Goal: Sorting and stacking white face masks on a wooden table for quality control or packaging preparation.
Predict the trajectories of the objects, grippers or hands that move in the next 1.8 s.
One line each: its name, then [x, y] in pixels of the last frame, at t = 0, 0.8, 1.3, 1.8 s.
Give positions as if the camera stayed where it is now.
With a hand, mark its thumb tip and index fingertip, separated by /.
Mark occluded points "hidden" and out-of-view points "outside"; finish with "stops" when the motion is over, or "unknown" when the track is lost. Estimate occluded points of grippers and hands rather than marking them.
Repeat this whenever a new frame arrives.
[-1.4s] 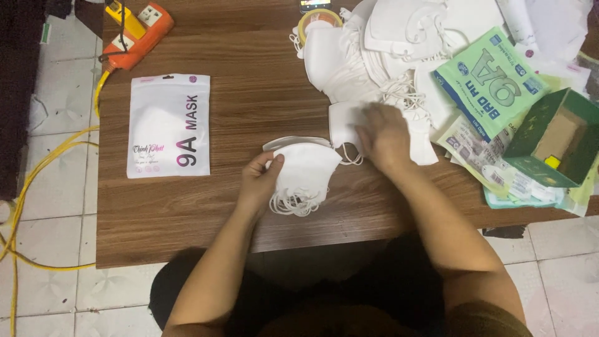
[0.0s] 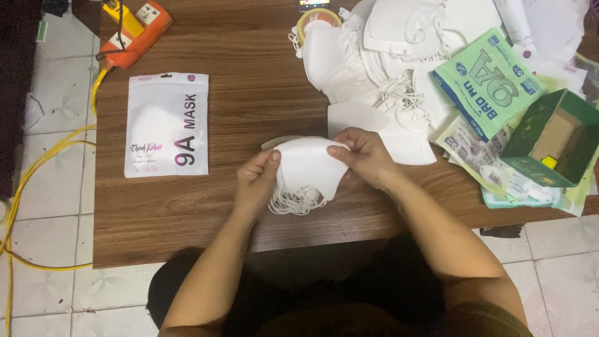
white folded face mask: [356, 119] [355, 123] [363, 115] [308, 162]
right hand: [330, 148]/[333, 146] [359, 128]/[368, 104] [379, 106]/[383, 102] [331, 147]/[335, 144]

